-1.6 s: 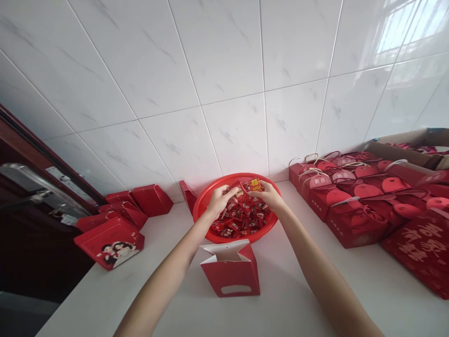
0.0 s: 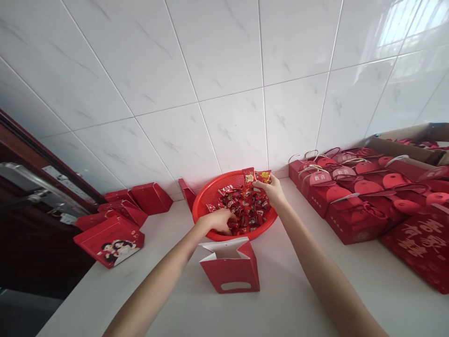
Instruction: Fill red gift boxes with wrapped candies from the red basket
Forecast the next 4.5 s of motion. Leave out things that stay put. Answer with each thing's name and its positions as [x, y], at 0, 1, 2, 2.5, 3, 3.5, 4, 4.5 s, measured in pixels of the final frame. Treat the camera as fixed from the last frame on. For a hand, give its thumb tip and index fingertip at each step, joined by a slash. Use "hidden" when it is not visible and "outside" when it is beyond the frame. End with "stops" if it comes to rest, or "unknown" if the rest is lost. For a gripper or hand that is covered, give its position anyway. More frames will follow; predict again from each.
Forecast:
red gift box with oval window: [231, 266] [231, 266] [235, 268] [235, 266] [236, 263] [237, 262] [237, 263] [240, 268]
bunch of red and gold wrapped candies: [257, 177] [257, 177] [241, 184] [231, 221] [233, 219] [236, 215] [229, 221] [225, 242]
left hand: [227, 235]/[234, 230] [220, 219]/[227, 217] [220, 248]/[226, 246] [216, 247]/[221, 250] [225, 254]/[224, 232] [225, 252]/[224, 235] [223, 251]/[224, 236] [224, 262]/[223, 234]
right hand: [252, 182]/[257, 177] [251, 183]/[256, 178] [238, 194]/[239, 180] [229, 238]/[227, 216] [236, 231]/[229, 213] [229, 230]/[237, 222] [222, 236]/[226, 221] [226, 254]/[224, 247]

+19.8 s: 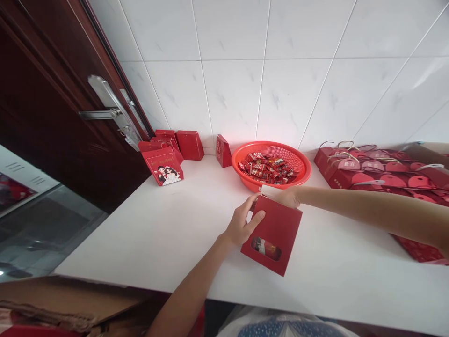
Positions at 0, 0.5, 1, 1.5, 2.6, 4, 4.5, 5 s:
red gift box with oval window: [272, 233] [271, 232] [269, 231] [269, 233] [272, 229] [267, 201] [277, 197] [299, 204]
left hand: [264, 211]/[264, 194] [264, 210]/[266, 195] [262, 209]/[265, 195] [263, 210]/[266, 194] [263, 211]/[265, 195] [240, 193]/[229, 179] [250, 191]/[235, 175] [270, 190]/[264, 175]

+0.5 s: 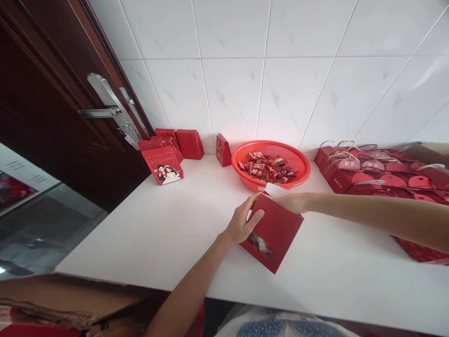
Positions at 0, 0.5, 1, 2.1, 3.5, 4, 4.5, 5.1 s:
red gift box with oval window: [271, 231] [269, 230] [271, 232] [273, 229] [258, 200] [264, 196] [282, 205] [297, 221]
left hand: [263, 210]/[265, 195] [262, 208]/[265, 194] [262, 209]/[266, 193] [262, 210]/[264, 195] [240, 192]/[228, 178] [249, 190]/[235, 175] [270, 189]/[264, 174] [286, 191]/[285, 188]
right hand: [263, 226]/[267, 221] [267, 231]/[266, 224] [262, 224]/[265, 225] [271, 235]/[271, 228] unknown

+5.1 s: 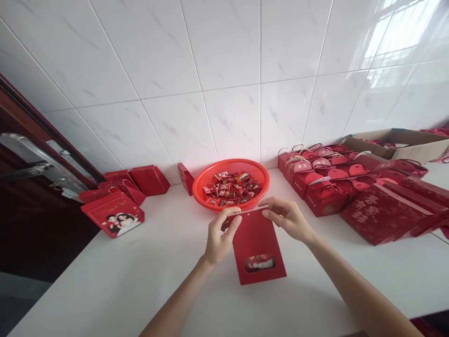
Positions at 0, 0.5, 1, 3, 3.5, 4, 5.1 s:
red gift box with oval window: [257, 245] [232, 249] [231, 245] [319, 221] stops
red gift box with couple picture: [115, 214] [115, 214] [115, 214] [115, 214] [124, 209] [135, 204] [227, 240]
left hand: [239, 217]/[240, 212] [240, 224]/[243, 221] [236, 224]/[235, 211] [206, 218]/[214, 218] unknown
right hand: [263, 211]/[258, 211] [257, 218]/[255, 219] [256, 219]/[257, 224] unknown

